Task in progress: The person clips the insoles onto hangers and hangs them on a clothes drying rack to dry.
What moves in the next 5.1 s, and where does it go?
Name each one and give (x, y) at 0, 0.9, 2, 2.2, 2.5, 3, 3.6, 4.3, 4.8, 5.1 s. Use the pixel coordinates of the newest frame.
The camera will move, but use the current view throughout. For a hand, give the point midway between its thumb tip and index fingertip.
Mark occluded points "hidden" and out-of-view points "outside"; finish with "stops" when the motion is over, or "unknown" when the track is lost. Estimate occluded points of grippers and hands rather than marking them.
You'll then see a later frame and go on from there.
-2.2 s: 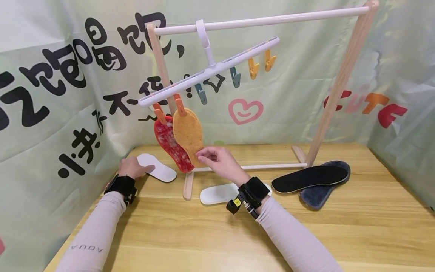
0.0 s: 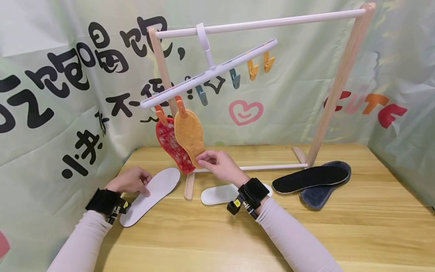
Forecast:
smooth white insole: (151, 196) (184, 168) (205, 152) (207, 152) (212, 150) (215, 147) (215, 147) (211, 145) stops
left hand: (149, 192) (182, 170) (202, 158) (204, 156) (207, 152) (210, 146) (209, 146) (206, 144) stops
right hand: (200, 163) (200, 169) (214, 149) (216, 147) (220, 144) (224, 142) (223, 141) (220, 127) (213, 103) (206, 95)

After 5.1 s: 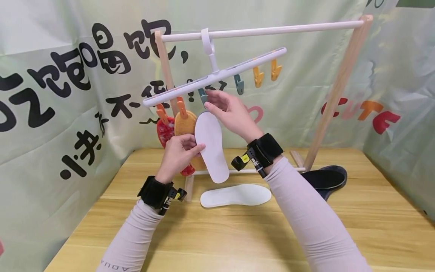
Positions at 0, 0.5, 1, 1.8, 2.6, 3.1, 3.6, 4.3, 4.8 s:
right hand: (208, 98) (202, 93) stops

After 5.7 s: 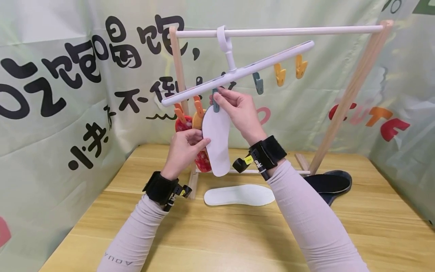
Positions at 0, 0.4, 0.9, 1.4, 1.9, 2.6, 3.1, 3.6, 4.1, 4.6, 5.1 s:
left hand: (212, 138) (208, 138) (204, 137) (205, 139) (206, 141) (214, 144) (217, 147) (221, 149) (223, 150) (229, 158) (235, 166)
right hand: (219, 92) (217, 101) (226, 110) (232, 121) (232, 132) (240, 144) (242, 148) (244, 156) (245, 166) (252, 184) (257, 198)

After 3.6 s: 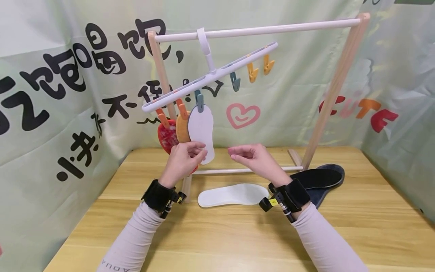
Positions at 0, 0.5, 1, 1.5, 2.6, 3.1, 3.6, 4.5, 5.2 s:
left hand: (210, 150) (212, 152) (219, 158) (226, 166) (233, 179) (234, 183) (234, 193) (233, 189) (233, 187)
right hand: (234, 156) (235, 166) (243, 184) (248, 197) (252, 211) (252, 210) (251, 210) stops

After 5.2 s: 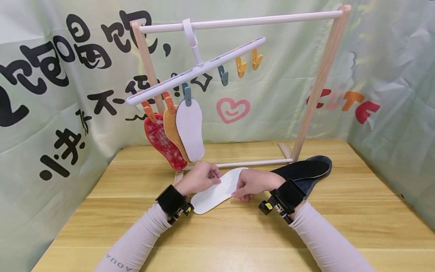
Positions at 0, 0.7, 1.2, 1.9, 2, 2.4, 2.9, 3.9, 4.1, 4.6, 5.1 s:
textured white insole: (222, 190) (224, 179) (224, 168) (225, 158) (225, 157) (225, 157) (226, 157) (224, 150) (225, 148) (225, 142) (225, 141)
left hand: (224, 181) (223, 173) (220, 166) (218, 162) (219, 162) (220, 163) (223, 164) (219, 154) (220, 152) (222, 144) (221, 142)
right hand: (242, 200) (246, 191) (243, 177) (238, 158) (238, 157) (238, 154) (239, 154) (241, 128) (241, 115) (233, 84) (226, 69)

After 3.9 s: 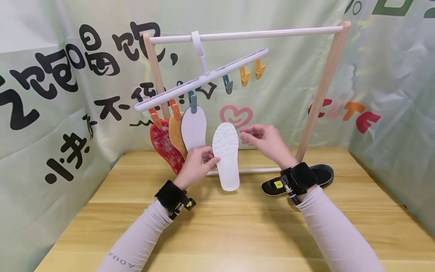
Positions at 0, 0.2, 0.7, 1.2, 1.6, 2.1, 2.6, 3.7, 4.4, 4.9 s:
textured white insole: (227, 156) (228, 155) (228, 148) (228, 147) (228, 145) (228, 142) (228, 140) (227, 139) (227, 138) (226, 136)
left hand: (222, 160) (224, 158) (225, 151) (224, 149) (224, 148) (224, 146) (223, 144) (224, 142) stops
right hand: (245, 135) (245, 122) (237, 92) (231, 78) (228, 83) (226, 84) (226, 84) stops

